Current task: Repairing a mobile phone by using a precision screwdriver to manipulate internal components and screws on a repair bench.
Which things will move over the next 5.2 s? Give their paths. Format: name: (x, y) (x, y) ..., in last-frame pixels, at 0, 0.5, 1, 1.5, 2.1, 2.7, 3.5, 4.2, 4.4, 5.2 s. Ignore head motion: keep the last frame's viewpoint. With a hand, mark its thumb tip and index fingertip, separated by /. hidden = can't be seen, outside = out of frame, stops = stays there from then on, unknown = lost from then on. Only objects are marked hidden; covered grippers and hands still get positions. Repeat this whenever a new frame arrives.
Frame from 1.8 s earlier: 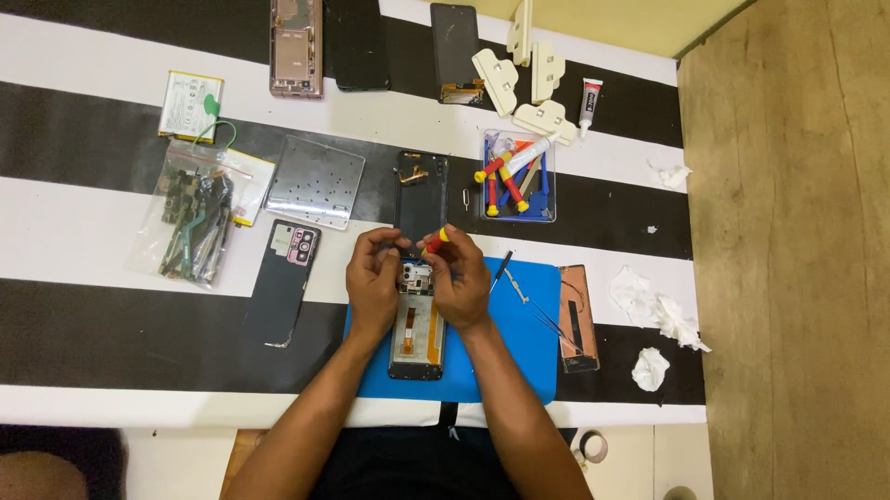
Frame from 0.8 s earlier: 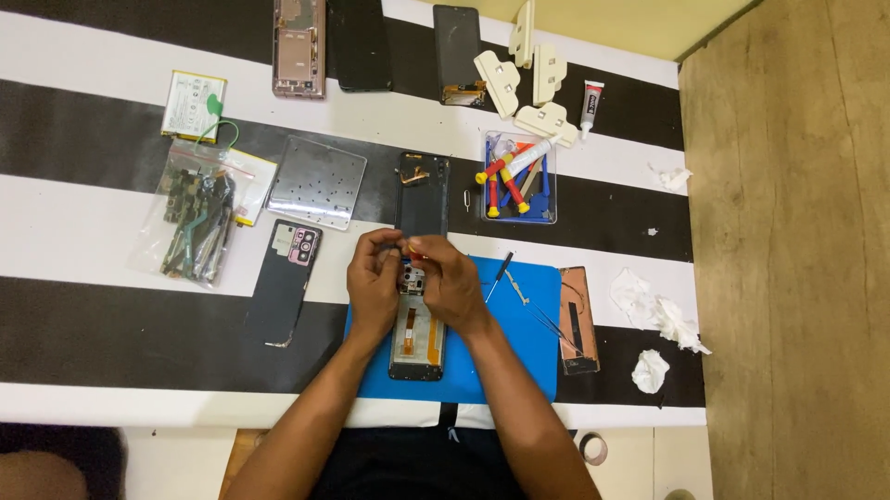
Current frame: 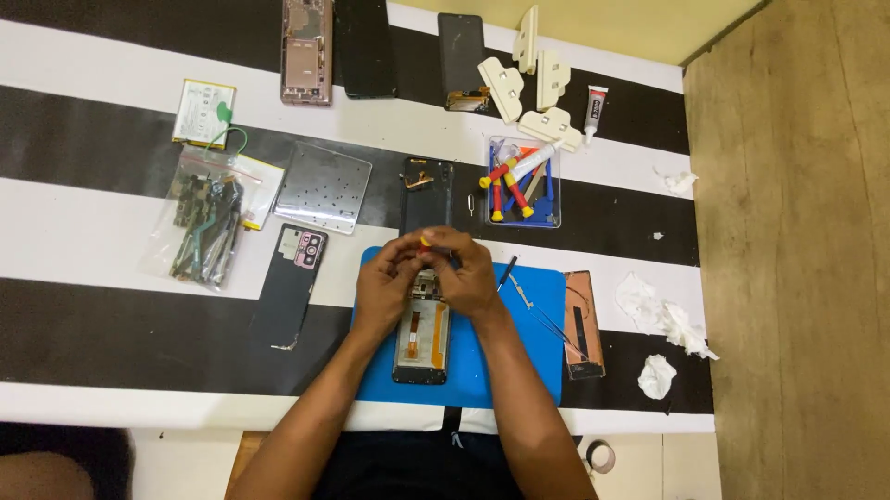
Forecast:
left hand: (421, 258)/(421, 231) (417, 262)/(425, 257) (429, 257)/(413, 262) (376, 244)/(387, 235) (377, 247)/(380, 240) (381, 246)/(384, 239) stops
right hand: (422, 251)/(423, 233) (400, 262)/(406, 241) (421, 256)/(432, 238) (425, 247)/(431, 228) (418, 252)/(419, 225) (412, 256)/(428, 234) (421, 261)/(443, 229) (432, 249)/(449, 218) (427, 248)/(441, 217) (428, 253)/(443, 225)

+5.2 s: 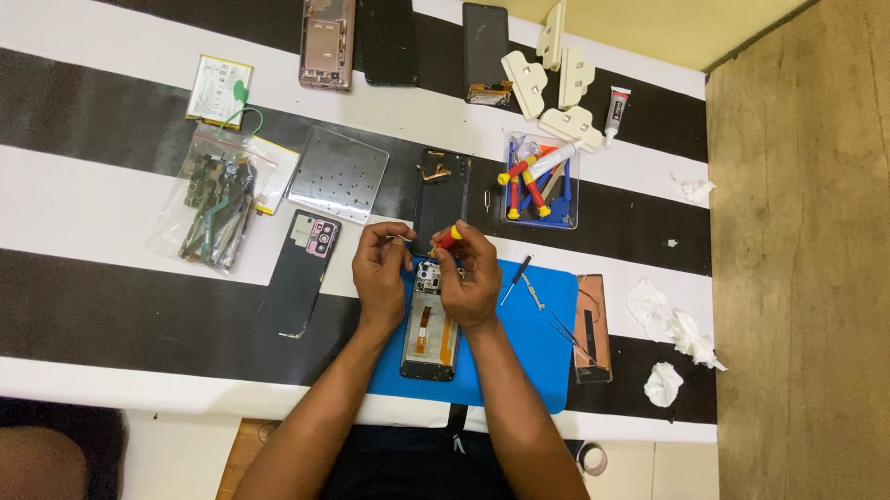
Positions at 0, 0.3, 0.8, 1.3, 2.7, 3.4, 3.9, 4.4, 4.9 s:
red and yellow precision screwdriver: (446, 240) (448, 240) (449, 240) (443, 250) (457, 242) (471, 234) (459, 240) (455, 250) (454, 251)
left hand: (395, 238)/(402, 230) (396, 239)/(403, 231) (397, 239)/(404, 231) (398, 240)/(403, 232) (443, 379)/(418, 314) (455, 331)/(452, 304) (439, 326)/(451, 313) stops
right hand: (443, 249)/(461, 222) (442, 249)/(464, 221) (442, 245)/(466, 217) (434, 251)/(440, 230) (447, 247)/(453, 223) (448, 245)/(463, 220) (440, 243)/(440, 223) (426, 262)/(441, 234) (440, 249)/(441, 232)

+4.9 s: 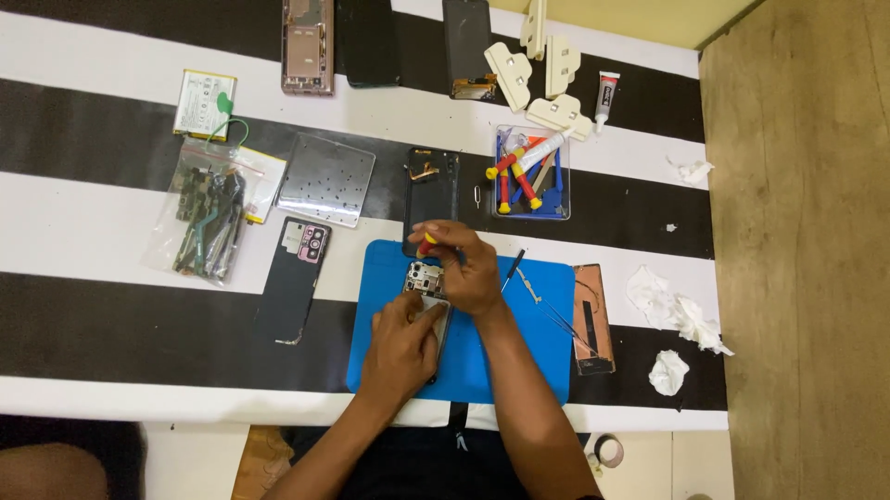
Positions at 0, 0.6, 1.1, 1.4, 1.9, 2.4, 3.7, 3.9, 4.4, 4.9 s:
red and yellow precision screwdriver: (424, 247) (505, 231) (526, 320) (489, 320) stops
metal tweezers: (573, 331) (573, 331) (570, 325) (568, 321) (525, 303) (467, 329) (483, 243) (479, 241) (486, 246) (484, 256)
left hand: (427, 327)/(444, 312) (426, 326)/(443, 310) (425, 328)/(443, 312) (426, 328)/(444, 311) (426, 326)/(441, 312) (449, 338)/(456, 320) (432, 321)/(442, 301) stops
right hand: (425, 246)/(424, 229) (493, 232)/(520, 203) (517, 310)/(528, 280) (565, 317)/(574, 307) (516, 309)/(516, 299) (464, 331)/(455, 323) (480, 240)/(475, 239) (474, 239)/(470, 238) (485, 244)/(482, 241) (490, 252)/(489, 255)

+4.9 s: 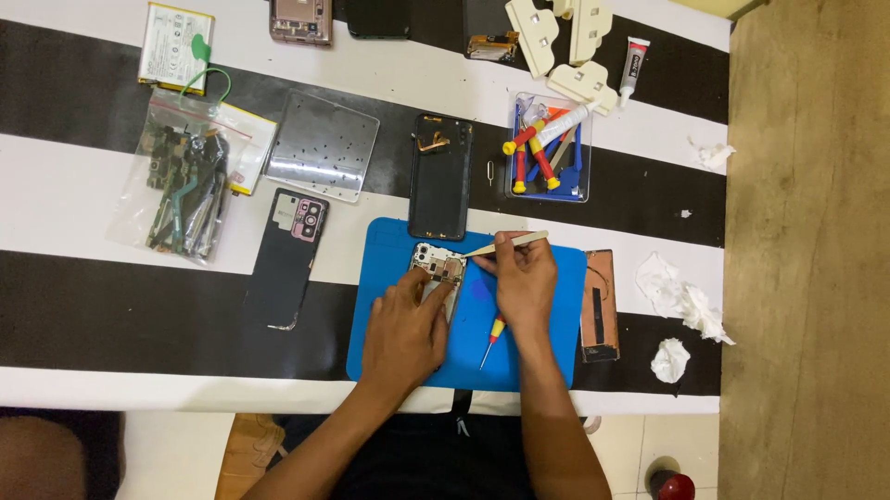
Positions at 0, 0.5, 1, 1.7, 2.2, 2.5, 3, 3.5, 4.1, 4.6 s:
red and yellow precision screwdriver: (496, 331) (496, 331) (496, 331) (496, 331) (510, 311) (499, 282) (499, 263) (523, 244) (519, 243) (513, 242)
metal tweezers: (505, 244) (506, 250) (515, 253) (521, 264) (572, 220) stops
right hand: (503, 235)/(502, 238) (507, 233)/(503, 237) (503, 232)/(497, 235) (506, 240)/(506, 237) (497, 294)/(530, 293) (505, 291)/(513, 280) (487, 272)/(503, 219) (508, 252)/(548, 223) (506, 251)/(538, 225) (498, 251)/(521, 227)

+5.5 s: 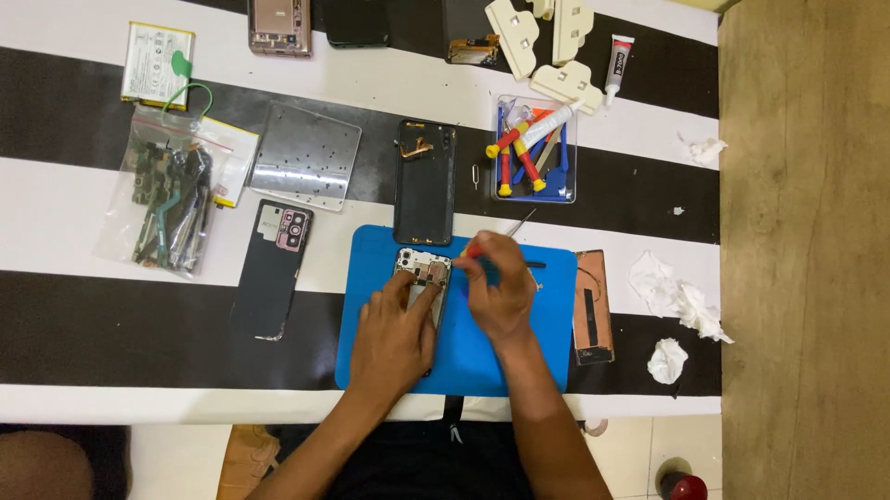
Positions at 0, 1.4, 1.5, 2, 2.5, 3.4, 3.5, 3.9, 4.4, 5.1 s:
right hand: (464, 256)/(484, 232) (476, 244)/(468, 247) (479, 241)/(464, 248) (477, 249)/(477, 244) (480, 255)/(492, 248) (490, 255)/(503, 254) (492, 251)/(494, 260) (474, 256)/(475, 264) (482, 242)/(477, 253) (472, 263)/(484, 240)

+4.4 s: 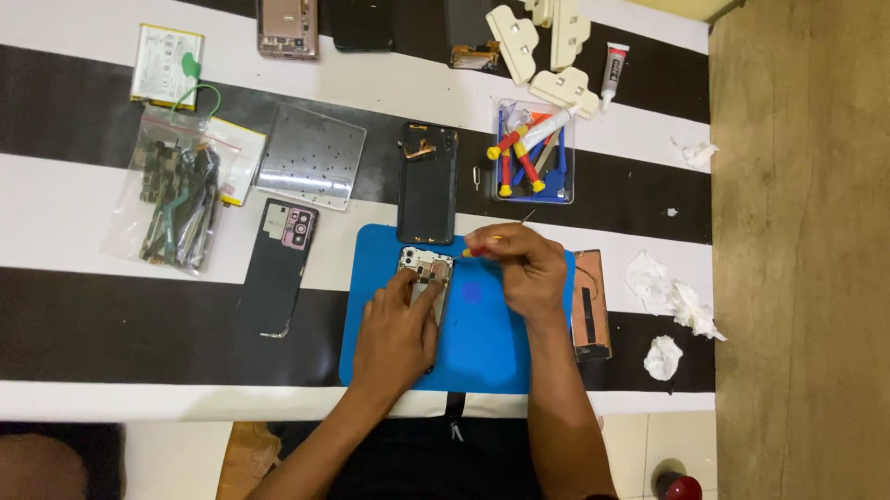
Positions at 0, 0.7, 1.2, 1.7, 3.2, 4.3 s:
left hand: (426, 312)/(438, 288) (431, 305)/(439, 277) (419, 265)/(423, 246) (420, 267)/(423, 249) (432, 269)/(438, 250) (435, 274)/(438, 252)
right hand: (486, 240)/(481, 249) (476, 260)/(487, 237) (472, 261)/(486, 239) (486, 261)/(502, 251) (487, 257)/(506, 252) (495, 246)/(496, 257)

